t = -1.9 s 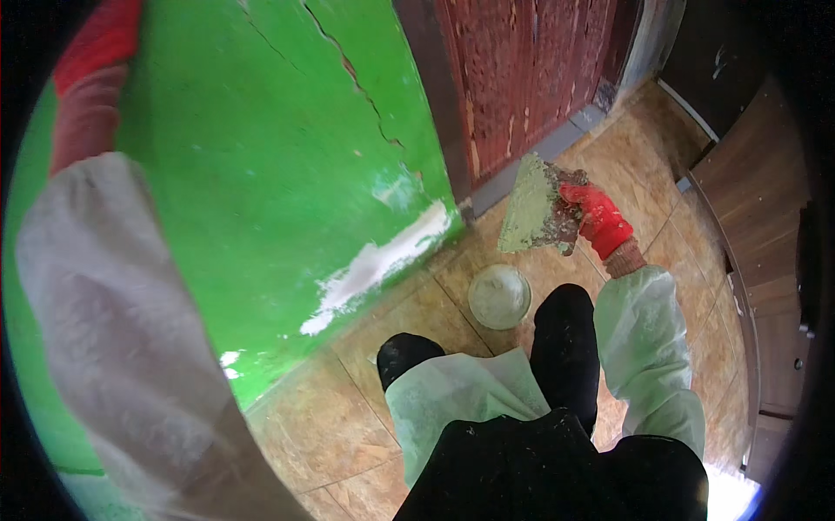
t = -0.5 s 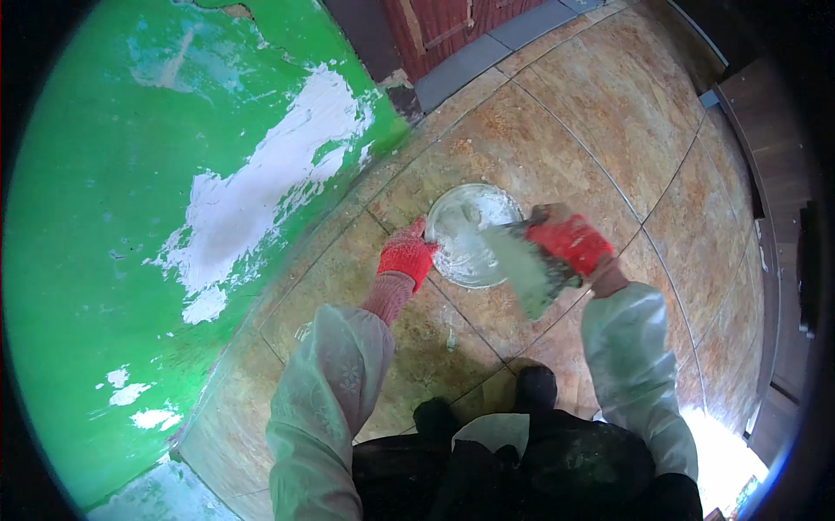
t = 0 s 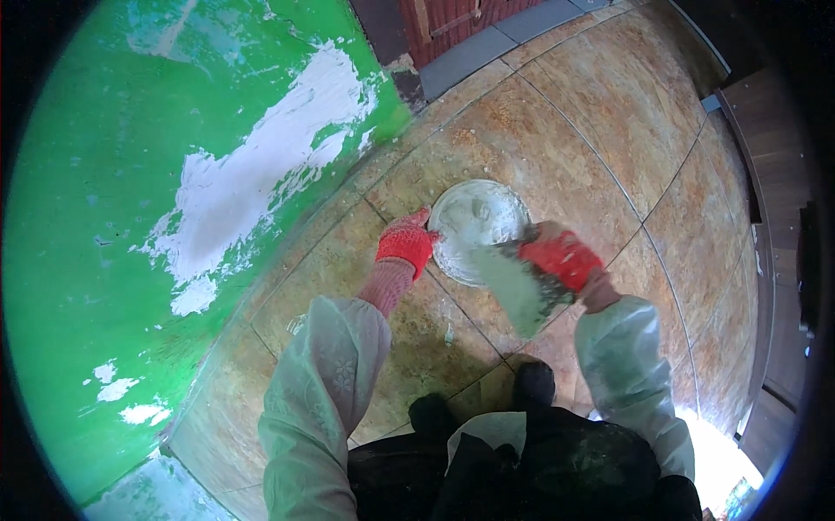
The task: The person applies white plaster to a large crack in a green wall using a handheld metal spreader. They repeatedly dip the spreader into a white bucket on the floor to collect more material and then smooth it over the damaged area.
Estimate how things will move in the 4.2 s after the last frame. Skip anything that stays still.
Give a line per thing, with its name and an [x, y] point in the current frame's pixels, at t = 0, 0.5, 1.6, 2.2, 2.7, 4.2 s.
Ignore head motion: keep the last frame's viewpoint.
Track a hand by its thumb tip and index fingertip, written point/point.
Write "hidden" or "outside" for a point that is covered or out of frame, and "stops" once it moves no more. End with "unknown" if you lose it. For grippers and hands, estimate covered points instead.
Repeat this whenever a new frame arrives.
plaster-coated metal spreader: [524, 283] [510, 303] [515, 279] [561, 220] [530, 199] [547, 247]
left hand: [442, 236]/[427, 211] [440, 237]/[420, 211] [445, 255]/[428, 230] [442, 254]/[415, 220] [443, 254]/[417, 218] [419, 209]/[415, 197]
right hand: [515, 254]/[522, 252] [512, 268]/[526, 264] [518, 238]/[523, 236] [559, 185]/[569, 187] [533, 159]/[542, 161] [553, 215]/[556, 217]

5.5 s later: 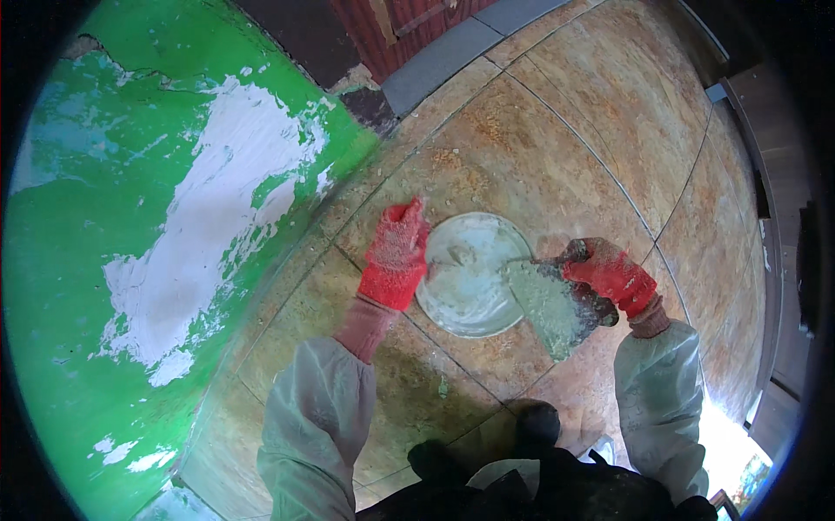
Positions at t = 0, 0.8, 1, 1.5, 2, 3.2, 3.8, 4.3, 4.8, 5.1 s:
plaster-coated metal spreader: [558, 305] [560, 320] [562, 322] [556, 325] [550, 331] [547, 334] [559, 311] [529, 339] [517, 351] [509, 356]
left hand: [428, 231]/[423, 202] [452, 161]/[443, 141] [466, 170]/[461, 158] [456, 154]/[457, 144] [486, 167]/[488, 153] [431, 247]/[433, 234] [474, 322]/[485, 309] [463, 323]/[468, 304] [466, 316]/[469, 299] [460, 316]/[467, 298]
right hand: [564, 270]/[565, 269] [568, 291]/[568, 289] [569, 295]/[569, 291] [562, 296]/[559, 292] [556, 304]/[558, 303] [556, 309]/[555, 305] [571, 281]/[570, 279] [534, 305]/[533, 300] [521, 315]/[513, 310] [526, 319]/[521, 311]

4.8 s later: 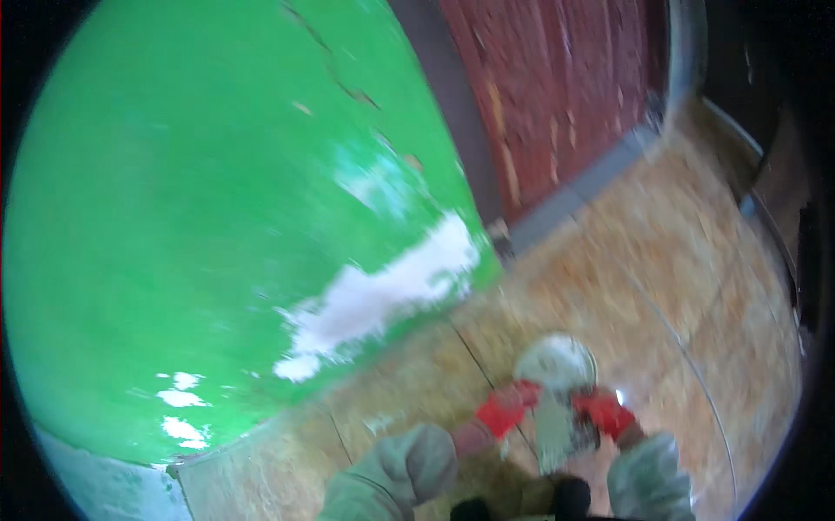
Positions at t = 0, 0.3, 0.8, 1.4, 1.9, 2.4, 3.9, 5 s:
plaster-coated metal spreader: [564, 429] [557, 422] [543, 342] hidden hidden hidden hidden hidden
left hand: [530, 400]/[534, 389] [527, 390]/[533, 379] [497, 300]/[495, 285] unknown
right hand: [570, 399]/[565, 398] [572, 391]/[570, 388] [559, 295]/[558, 289] unknown

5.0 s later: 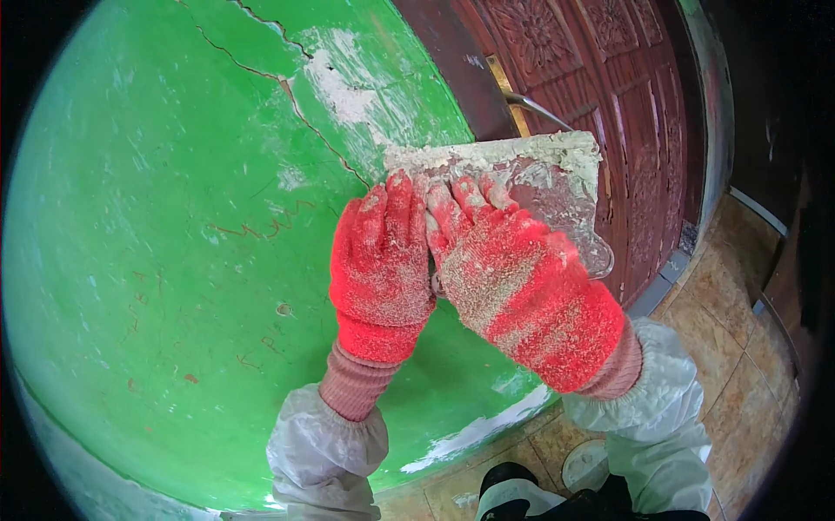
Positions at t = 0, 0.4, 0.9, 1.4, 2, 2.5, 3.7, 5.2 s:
plaster-coated metal spreader: [517, 202] [523, 228] [531, 238] [532, 264] [502, 228] [525, 239] [534, 229] [623, 448]
left hand: [413, 254]/[410, 201] [429, 280]/[435, 234] [412, 259]/[431, 216] [427, 194]/[404, 148] [389, 237]/[371, 176] [426, 300]/[447, 252] [267, 252]/[251, 209] [364, 335]/[354, 310]
right hand: [457, 262]/[441, 211] [478, 287]/[465, 240] [515, 296]/[492, 248] [546, 303]/[521, 257] [446, 287]/[440, 227] [467, 304]/[467, 249] [483, 287]/[462, 242] [625, 431]/[630, 429]

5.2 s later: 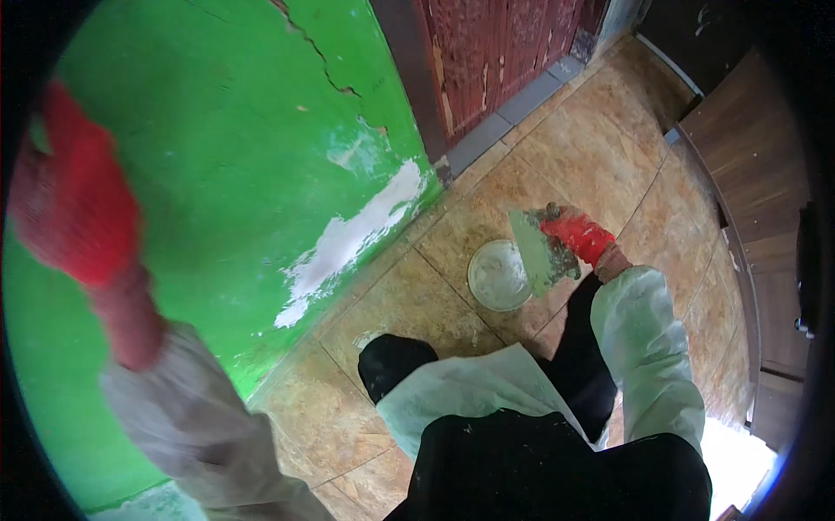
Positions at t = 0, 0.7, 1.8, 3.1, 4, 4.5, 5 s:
plaster-coated metal spreader: [543, 249] [527, 314] [526, 332] [502, 342] [497, 348] [502, 335] [509, 336]
right hand: [541, 225]/[545, 226] [530, 294]/[530, 295] [540, 316]/[538, 313] [525, 327]/[522, 329] [525, 332]/[519, 337] [528, 320]/[524, 326] [538, 323]/[533, 328]

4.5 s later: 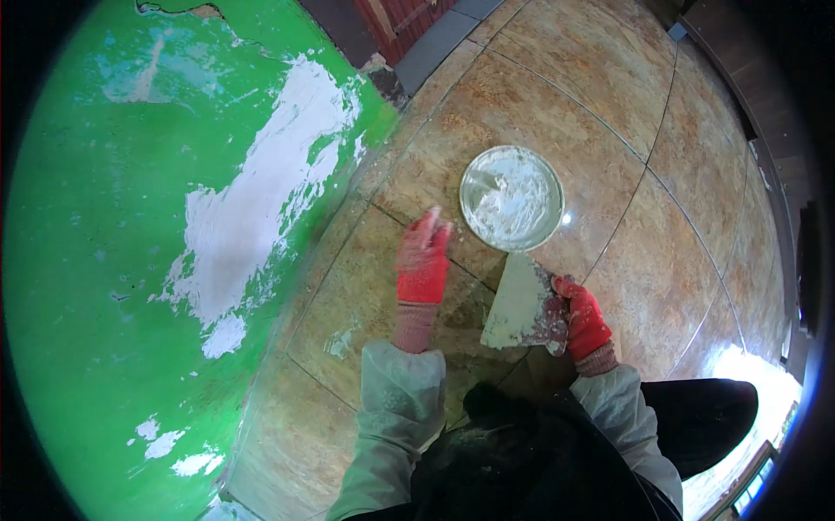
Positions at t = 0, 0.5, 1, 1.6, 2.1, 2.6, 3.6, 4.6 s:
plaster-coated metal spreader: [524, 306] [533, 305] [535, 305] [577, 241] [575, 175] [565, 205] [557, 248] [529, 250]
left hand: [446, 234]/[431, 212] [398, 233]/[388, 220] [463, 234]/[452, 206] [511, 225]/[503, 202] [469, 213]/[450, 196] [468, 196]/[461, 175] [464, 196]/[455, 187] [473, 226]/[461, 211]
right hand: [559, 280]/[553, 289] [572, 282]/[566, 289] [573, 282]/[563, 286] [599, 212]/[596, 221] [563, 145]/[566, 135] [556, 175]/[558, 168] [552, 213]/[559, 214] [532, 215]/[540, 221]

